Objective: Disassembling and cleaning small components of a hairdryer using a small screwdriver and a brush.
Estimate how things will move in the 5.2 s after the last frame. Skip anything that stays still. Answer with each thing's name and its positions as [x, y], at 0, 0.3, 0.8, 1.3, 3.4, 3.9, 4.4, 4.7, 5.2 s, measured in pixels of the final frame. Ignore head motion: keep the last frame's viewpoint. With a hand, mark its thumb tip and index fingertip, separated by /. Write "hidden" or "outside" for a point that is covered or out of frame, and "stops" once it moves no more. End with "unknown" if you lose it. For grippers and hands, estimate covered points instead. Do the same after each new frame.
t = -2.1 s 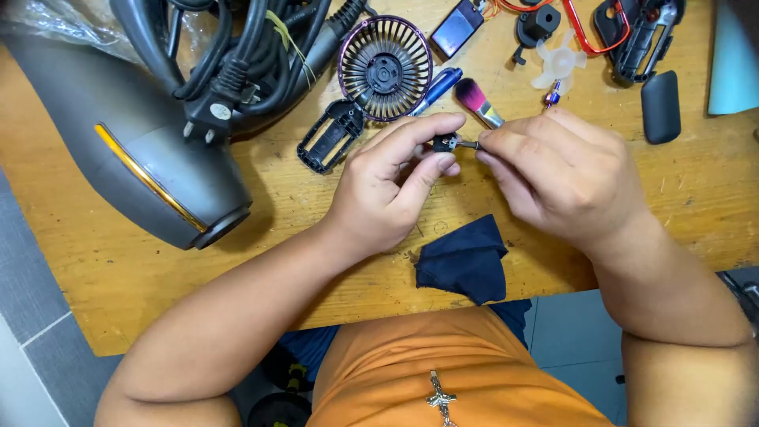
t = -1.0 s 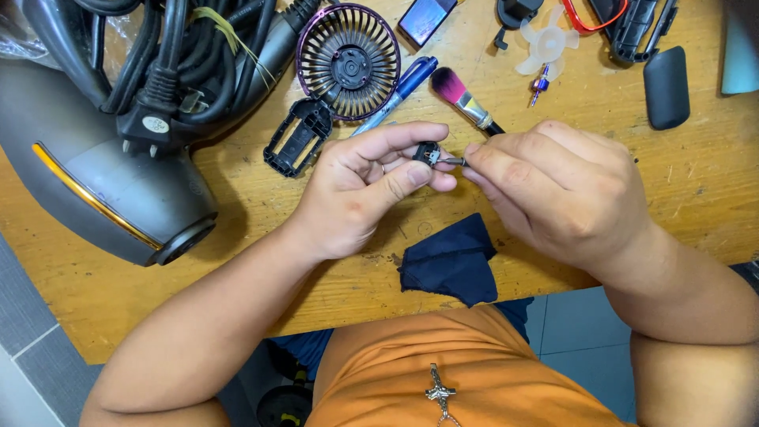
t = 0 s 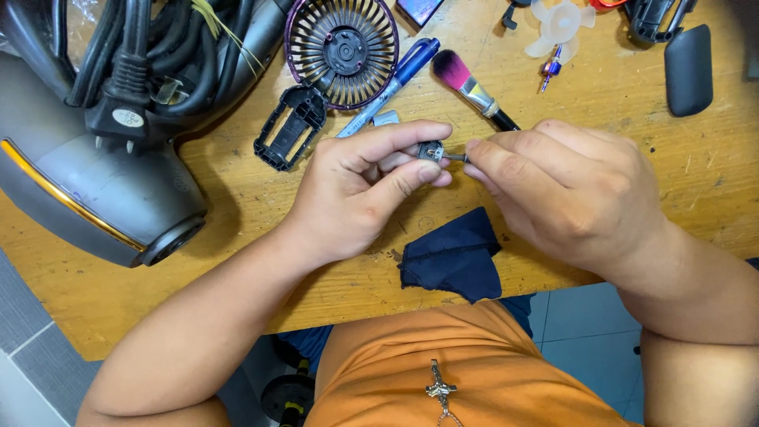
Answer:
small black motor end cap: [429, 151] [431, 154] [431, 151] [400, 126] [417, 135] [434, 163] [430, 156] [441, 143] [446, 159]
small dark screwdriver: [460, 158] [462, 161] [472, 157] [478, 170] [479, 136] stops
tiny gray motor contact piece: [439, 152] [439, 156] [459, 105] [459, 105] hidden [460, 155] [448, 183] [455, 163] [457, 160]
left hand: [435, 172]/[446, 130] [433, 176]/[446, 135] [429, 173]/[445, 128] [412, 147]/[408, 102] [428, 157]/[431, 110] [431, 171]/[440, 135] [439, 170]/[445, 148] [439, 169]/[451, 122] [444, 182]/[455, 146]
right hand: [476, 156]/[474, 147] [471, 169]/[473, 150] [477, 167]/[482, 148] [480, 184]/[503, 177] unknown

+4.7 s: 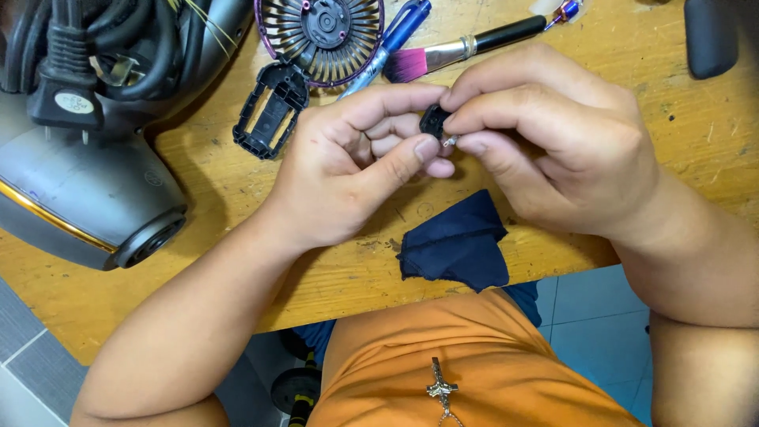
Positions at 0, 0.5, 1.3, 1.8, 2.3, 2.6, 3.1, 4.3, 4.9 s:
small black motor end cap: [434, 121] [440, 138] [400, 101] [408, 107] [416, 157] [437, 234] [447, 261] [443, 221] [441, 220]
tiny gray motor contact piece: [449, 142] [452, 138] [445, 119] [453, 122] [462, 126] [480, 159] [481, 180] [472, 149] [473, 157]
left hand: [433, 150]/[444, 97] [439, 165]/[450, 123] [400, 126]/[405, 82] [407, 130]/[413, 86] [422, 178]/[419, 130] [446, 248]/[440, 201] [452, 274]/[451, 232] [447, 239]/[451, 191] [444, 243]/[448, 190]
right hand: [463, 133]/[452, 123] [458, 131]/[451, 118] [480, 103]/[489, 108] [447, 109]/[443, 117] [466, 122]/[467, 110] [489, 161]/[481, 145] [493, 178]/[485, 161] [479, 161]/[478, 135] [474, 176]/[481, 138]

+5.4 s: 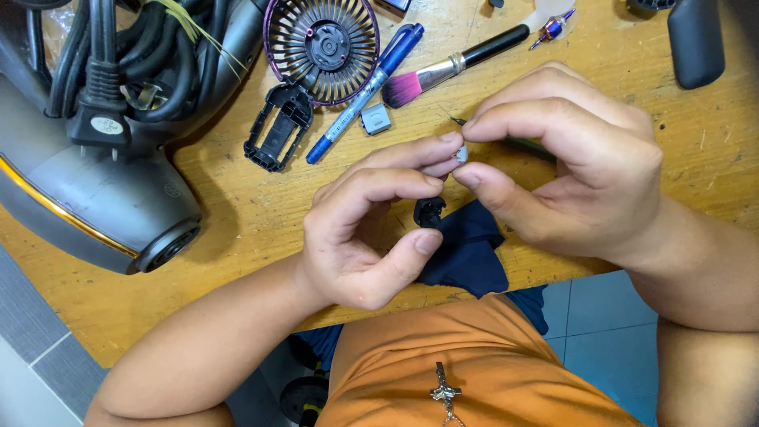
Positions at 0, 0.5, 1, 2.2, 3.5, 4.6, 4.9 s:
small black motor end cap: [429, 212] [432, 217] [432, 197] [442, 194] [443, 208] [435, 204] [435, 204]
tiny gray motor contact piece: [461, 154] [467, 158] [463, 193] [457, 193] [469, 163] [467, 172] [467, 172]
left hand: [435, 232]/[438, 185] [435, 240]/[437, 194] [439, 224]/[430, 173] [443, 220]/[438, 169] [446, 231]/[444, 180] [445, 227]/[436, 179] [444, 228]/[435, 178]
right hand: [459, 167]/[472, 129] [461, 172]/[475, 134] [460, 201]/[471, 170] [462, 201]/[468, 175] [467, 165]/[487, 145] [467, 181]/[482, 153] [466, 179]/[481, 154]

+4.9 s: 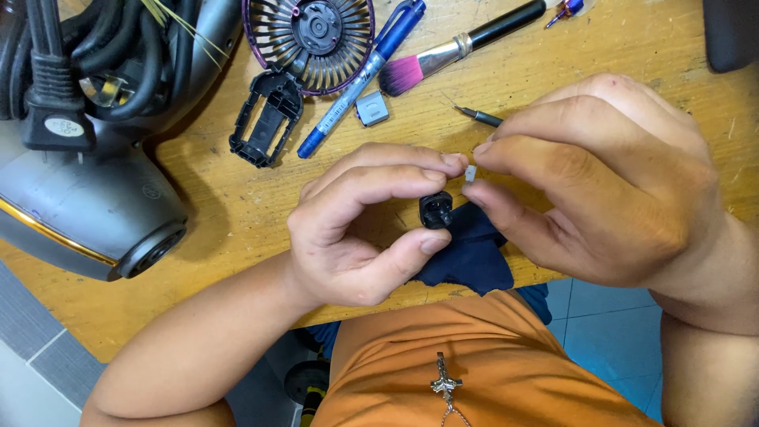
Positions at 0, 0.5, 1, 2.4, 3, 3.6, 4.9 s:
small black motor end cap: [435, 210] [434, 204] [445, 205] [447, 191] [429, 171] [425, 180] [435, 183]
tiny gray motor contact piece: [471, 173] [486, 177] [464, 208] [458, 190] [446, 188] [434, 186] hidden
left hand: [445, 235]/[435, 181] [444, 226]/[434, 175] [453, 232]/[444, 177] [448, 217]/[442, 163] [440, 188]/[443, 157] [420, 196]/[440, 169] [434, 198]/[437, 163]
right hand: [470, 181]/[486, 152] [482, 184]/[501, 153] [469, 219]/[477, 189] [464, 195]/[470, 168] [452, 183]/[454, 157] [448, 202]/[463, 170] [457, 181]/[457, 171]

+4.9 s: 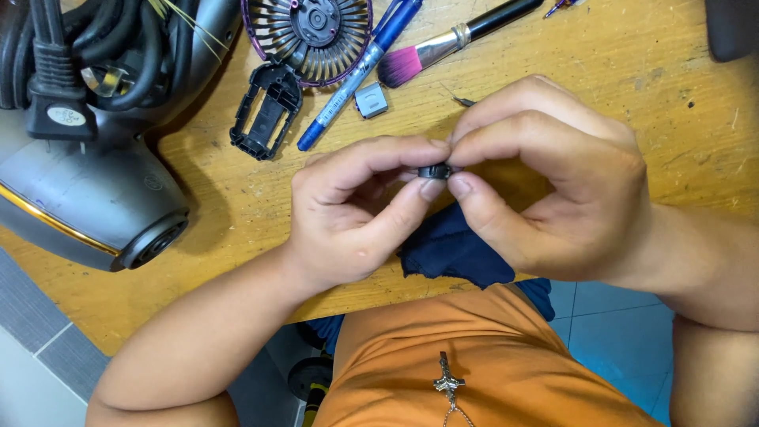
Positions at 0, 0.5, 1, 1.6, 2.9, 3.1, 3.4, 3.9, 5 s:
small black motor end cap: [434, 172] [430, 166] [432, 168] [437, 161] [416, 155] [421, 177] [426, 192] [428, 202] [426, 178]
tiny gray motor contact piece: hidden hidden hidden hidden [421, 157] [426, 178] [432, 197] [432, 209] [432, 183]
left hand: [433, 188]/[435, 152] [434, 177]/[435, 146] [435, 178]/[437, 149] [434, 174]/[444, 134] [404, 152]/[445, 137] [408, 168]/[452, 155] [417, 180]/[454, 175] [421, 186]/[453, 184] [419, 164]/[449, 158]
right hand: [455, 169]/[455, 159] [449, 156]/[449, 158] [447, 157]/[451, 162] [450, 148]/[459, 150] [460, 143]/[466, 137] [444, 174]/[465, 154] [446, 198]/[449, 186] [449, 209]/[449, 197] [446, 182]/[454, 174]

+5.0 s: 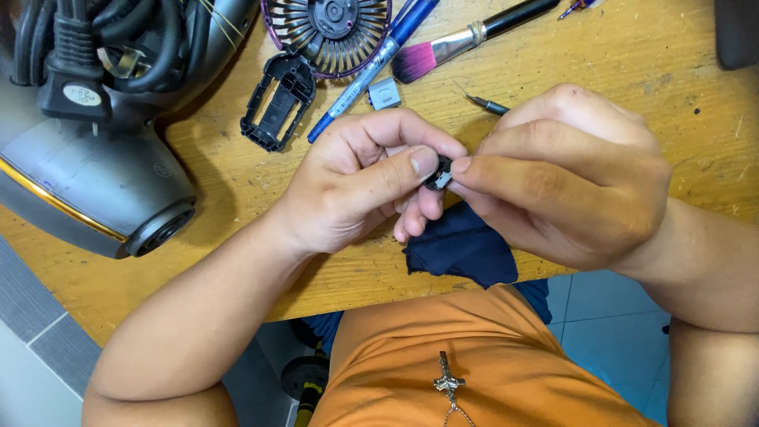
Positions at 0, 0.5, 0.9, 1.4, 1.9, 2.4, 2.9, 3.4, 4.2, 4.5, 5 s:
small black motor end cap: [438, 173] [435, 150] [448, 149] [450, 140] [441, 127] [420, 109] [406, 108] [417, 105] [419, 89] [422, 96] [403, 104]
small dark screwdriver: [490, 106] [490, 106] hidden hidden hidden [521, 130] [533, 120] [523, 108] stops
pink-bristled makeup brush: [476, 34] [476, 34] [476, 34] [476, 34] [476, 34] [476, 34] [476, 34] [472, 54] [506, 176] [520, 152] outside
tiny gray motor contact piece: [444, 179] [441, 153] [447, 150] [455, 145] [443, 135] [421, 120] [409, 120] [417, 116] [421, 99] [415, 105] [406, 115]
left hand: [431, 160]/[460, 155] [424, 146]/[432, 126] [437, 153]/[434, 137] [440, 160]/[457, 111] [426, 146]/[453, 97] [404, 130]/[434, 80] [393, 128]/[421, 84] [400, 126]/[429, 77] [409, 120]/[429, 63] [414, 125]/[435, 70] [400, 134]/[405, 85]
right hand: [459, 177]/[467, 170] [440, 175]/[453, 138] [445, 162]/[455, 131] [486, 139]/[475, 124] [492, 127]/[465, 117] [531, 150]/[546, 118] [535, 135]/[528, 94] [504, 56]/[523, 34] [530, 198]/[538, 155] [544, 185]/[547, 143] [666, 11]/outside

